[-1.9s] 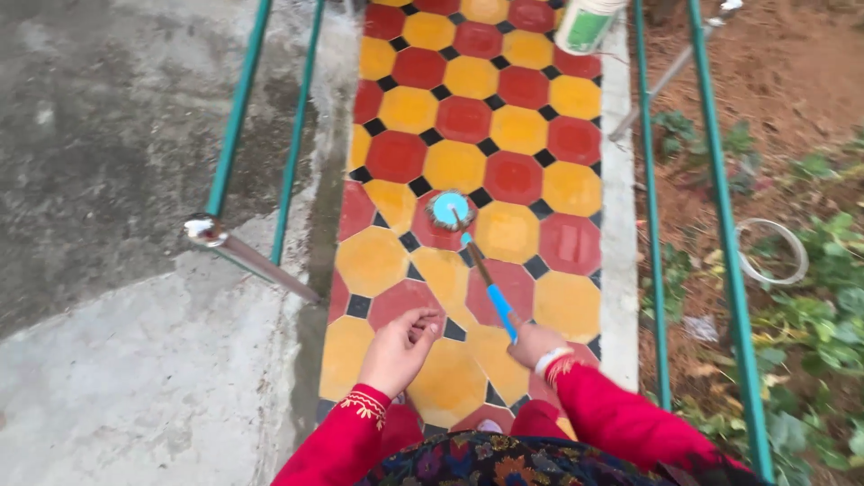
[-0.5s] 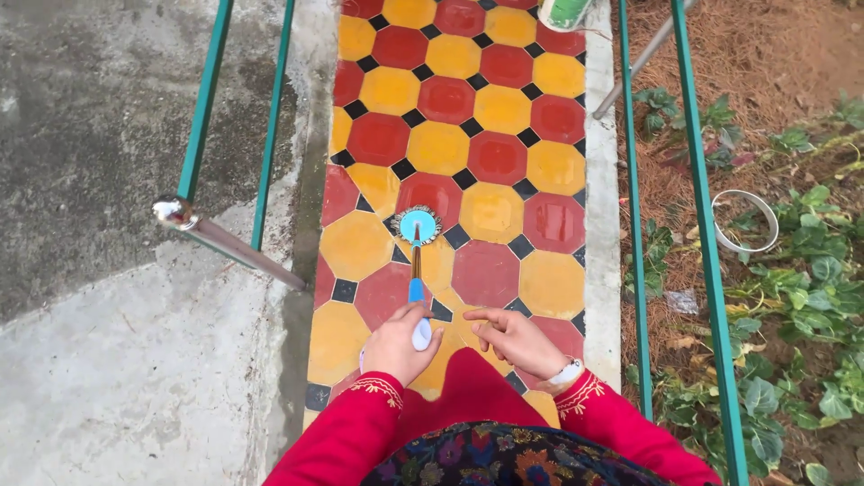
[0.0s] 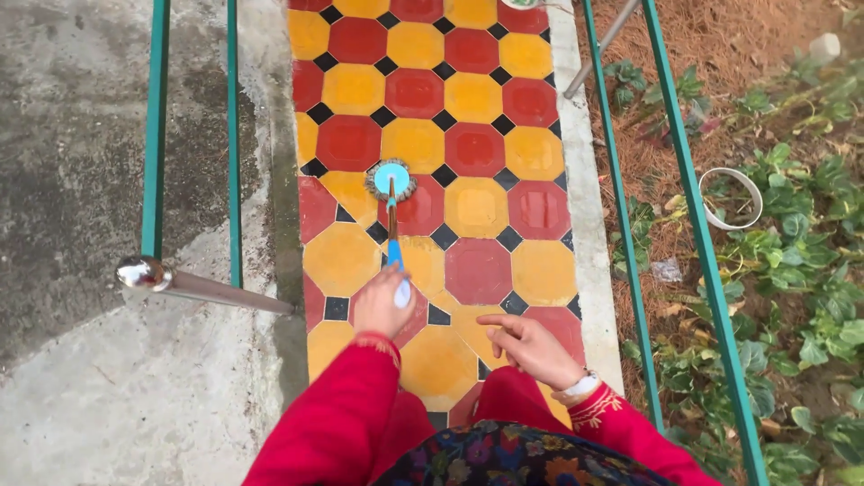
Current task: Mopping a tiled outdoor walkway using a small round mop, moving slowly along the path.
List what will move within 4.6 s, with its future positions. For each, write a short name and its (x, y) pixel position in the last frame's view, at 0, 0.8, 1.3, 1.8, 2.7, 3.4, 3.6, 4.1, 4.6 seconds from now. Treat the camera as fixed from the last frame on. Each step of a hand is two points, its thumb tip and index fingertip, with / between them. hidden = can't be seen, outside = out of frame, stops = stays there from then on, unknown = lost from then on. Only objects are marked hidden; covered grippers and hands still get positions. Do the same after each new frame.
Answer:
small round mop with blue handle: (393, 225) (375, 291) (376, 330) (326, 229) (304, 326) (269, 275) (253, 227) (259, 240) (307, 380)
left hand: (412, 291)/(409, 280) (382, 365)/(378, 350) (398, 413)/(392, 397) (347, 290)/(345, 278) (322, 411)/(314, 391) (285, 355)/(279, 337) (269, 291)/(266, 276) (285, 306)/(278, 291) (326, 453)/(321, 432)
right hand: (493, 331)/(478, 320) (507, 374)/(487, 360) (480, 381)/(459, 370) (457, 328)/(443, 315) (425, 397)/(408, 392) (416, 354)/(400, 343) (409, 326)/(396, 316) (389, 348)/(378, 334) outside

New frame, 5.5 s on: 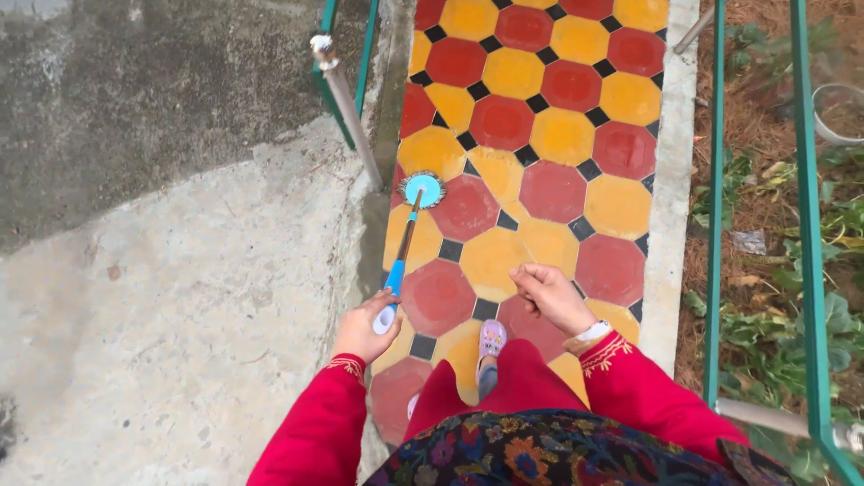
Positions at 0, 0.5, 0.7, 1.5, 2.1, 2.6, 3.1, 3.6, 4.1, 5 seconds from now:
small round mop with blue handle: (406, 240) (396, 251) (403, 212) (450, 142) (468, 225) (478, 183) (474, 156) (499, 241) (510, 224) (513, 217)
left hand: (398, 323)/(400, 303) (394, 340)/(399, 324) (399, 288)/(402, 275) (457, 197)/(459, 184) (467, 281)/(456, 258) (436, 255)/(449, 240) (420, 249)/(430, 242) (448, 285)/(463, 279) (454, 267)/(469, 261) (434, 288)/(448, 280)
right hand: (514, 273)/(525, 293) (491, 285)/(495, 301) (508, 252)/(507, 266) (503, 239)/(508, 194) (462, 294)/(448, 262) (484, 254)/(478, 230) (474, 216)/(470, 189) (499, 307)/(501, 289) (512, 297)/(511, 276) (517, 274)/(518, 253)

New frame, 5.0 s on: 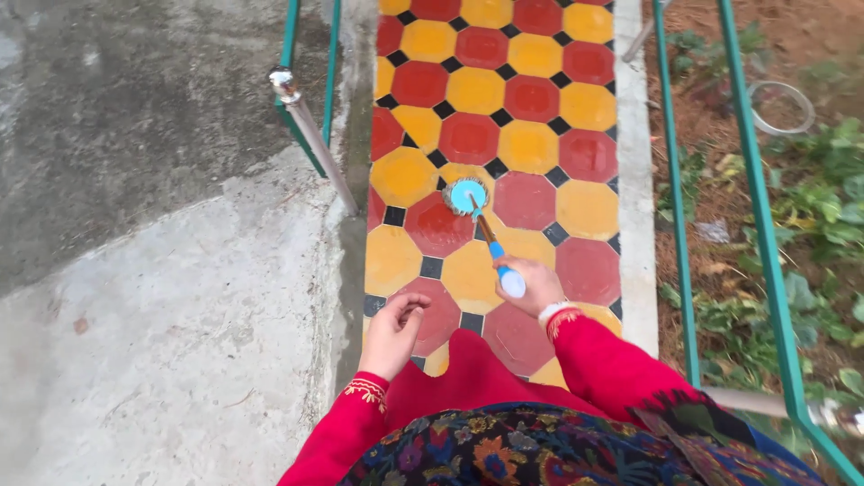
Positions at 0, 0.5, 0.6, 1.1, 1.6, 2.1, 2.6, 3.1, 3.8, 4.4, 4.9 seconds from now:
small round mop with blue handle: (487, 232) (506, 292) (508, 282) (524, 208) (530, 180) (548, 286) (556, 276) (602, 194) (634, 270) (639, 266) (668, 186)
left hand: (416, 311)/(429, 302) (450, 332)/(464, 325) (449, 324)/(463, 318) (448, 287)/(458, 284) (453, 281)/(460, 278) (473, 319)/(486, 314) (481, 324)/(497, 319) (558, 269)/(571, 260) (579, 302)/(591, 296) (578, 299)/(590, 293) (602, 278)/(603, 276)
right hand: (497, 287)/(496, 267) (515, 367)/(515, 352) (515, 360)/(513, 342) (529, 280)/(528, 257) (522, 231)/(530, 215) (551, 357)/(555, 337) (557, 348)/(557, 330) (595, 250)/(595, 229) (637, 334)/(640, 314) (638, 343)/(641, 323) (661, 235)/(664, 217)

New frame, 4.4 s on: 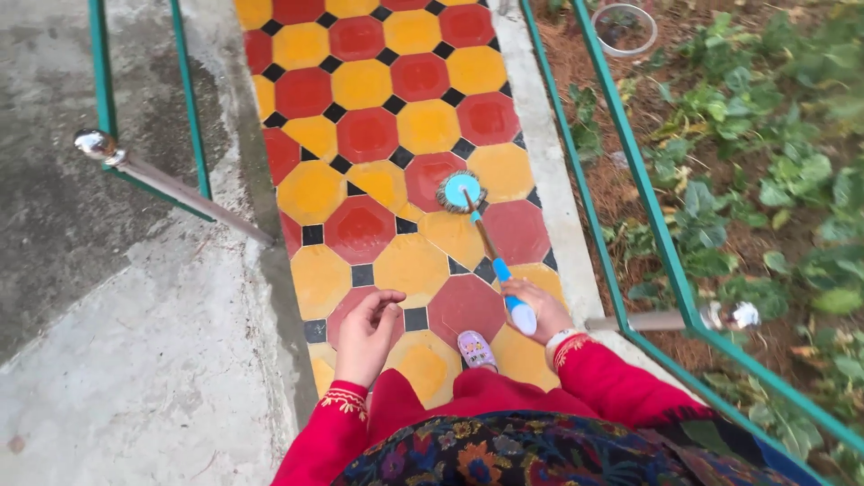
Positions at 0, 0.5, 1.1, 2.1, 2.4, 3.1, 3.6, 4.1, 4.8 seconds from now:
small round mop with blue handle: (486, 240) (493, 152) (522, 235) (539, 152) (548, 149) (608, 304) (611, 192) (599, 118) (605, 241)
left hand: (389, 306)/(402, 295) (412, 276)/(421, 271) (430, 285)/(440, 280) (456, 261)/(463, 254) (465, 270)/(471, 263) (545, 359)/(561, 346) (565, 267)/(568, 262) (556, 239)/(560, 237) (559, 329)/(569, 318)
right hand: (503, 315)/(501, 295) (499, 203)/(500, 183) (546, 306)/(545, 277) (554, 204)/(549, 184) (558, 196)/(554, 181) (645, 385)/(639, 358) (636, 257)/(631, 236) (609, 165)/(607, 146) (630, 297)/(626, 277)

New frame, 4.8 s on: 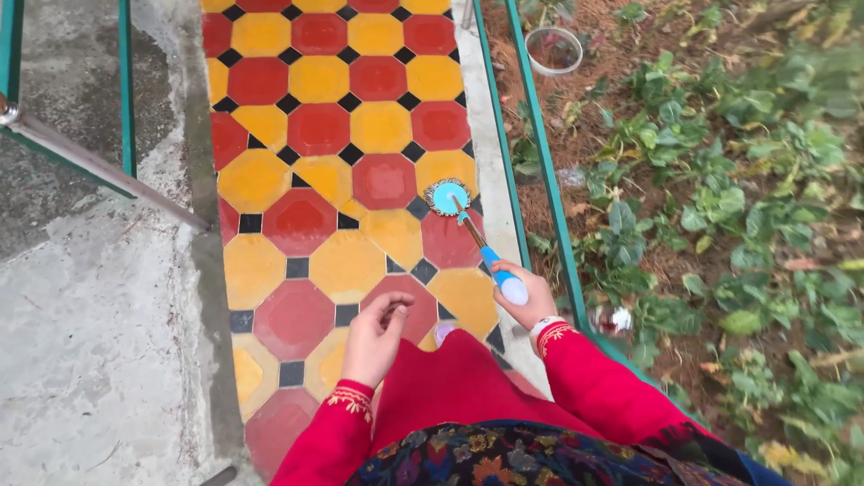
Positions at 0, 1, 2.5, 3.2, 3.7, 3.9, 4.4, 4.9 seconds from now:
small round mop with blue handle: (475, 235) (486, 310) (509, 317) (517, 396) (522, 434) (494, 388) (443, 315) (470, 405)
left hand: (400, 310)/(413, 300) (363, 479)/(378, 463) outside outside outside outside outside outside
right hand: (494, 289)/(491, 270) (495, 362)/(493, 336) (542, 382)/(548, 356) (561, 485)/(564, 446) outside (546, 470)/(548, 435) (476, 378)/(483, 350) outside/(519, 456)

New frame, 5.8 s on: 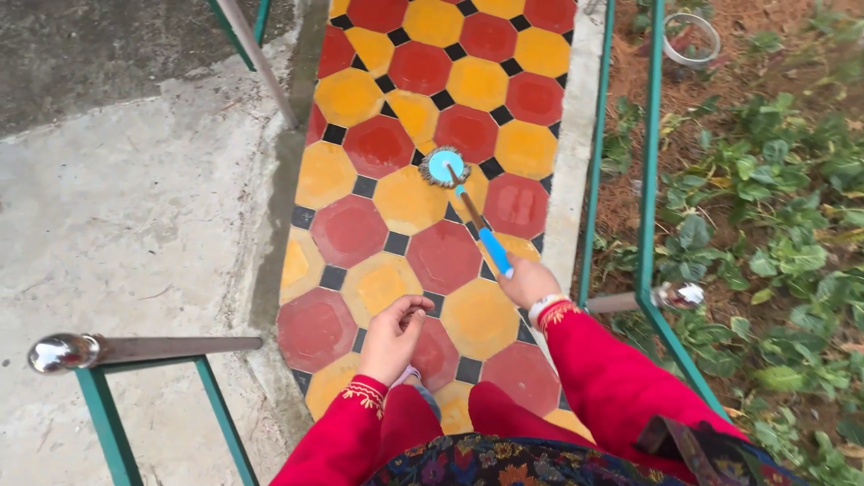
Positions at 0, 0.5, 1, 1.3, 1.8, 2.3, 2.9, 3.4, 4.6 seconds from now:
small round mop with blue handle: (471, 211) (447, 230) (440, 339) (424, 309) (359, 202) (331, 254) (313, 307) (325, 245) (262, 319)
left hand: (418, 314)/(432, 306) (396, 310)/(412, 302) (408, 400)/(426, 394) (376, 374)/(393, 366) (310, 291)/(322, 280) (347, 306)/(342, 289) (270, 390)/(264, 361) (306, 319)/(300, 298) (226, 421)/(218, 397)
right hand: (498, 278)/(507, 258) (461, 305)/(475, 284) (468, 442)/(480, 404) (451, 399)/(465, 370) (360, 267)/(381, 249) (292, 345)/(320, 331) (357, 369)/(349, 355) (389, 330)/(380, 317) (377, 335)/(367, 322)

